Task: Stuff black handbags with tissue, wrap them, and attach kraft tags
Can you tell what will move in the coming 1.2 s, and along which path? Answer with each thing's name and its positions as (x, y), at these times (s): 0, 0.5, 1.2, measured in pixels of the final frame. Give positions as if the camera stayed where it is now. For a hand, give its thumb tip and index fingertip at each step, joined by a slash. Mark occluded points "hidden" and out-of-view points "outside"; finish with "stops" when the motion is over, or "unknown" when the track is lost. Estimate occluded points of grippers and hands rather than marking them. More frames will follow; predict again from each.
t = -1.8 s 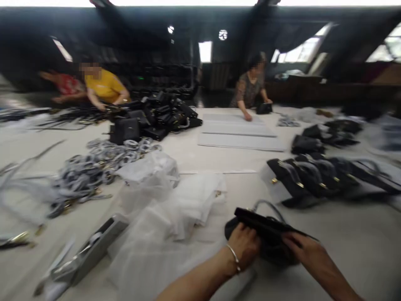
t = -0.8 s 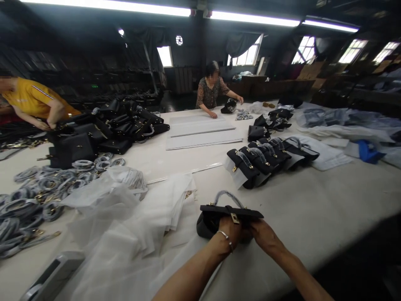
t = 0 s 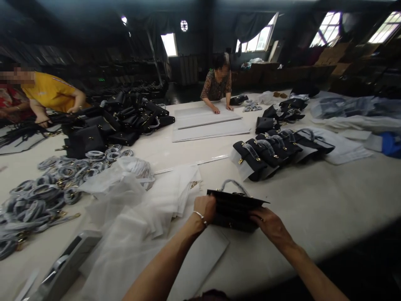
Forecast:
black handbag with gold clasp: (234, 210) (231, 208) (230, 198)
left hand: (214, 203)/(214, 202) (225, 217)/(221, 211) (173, 199)/(170, 193)
right hand: (251, 215)/(247, 212) (241, 206)/(241, 196) (236, 203)/(237, 196)

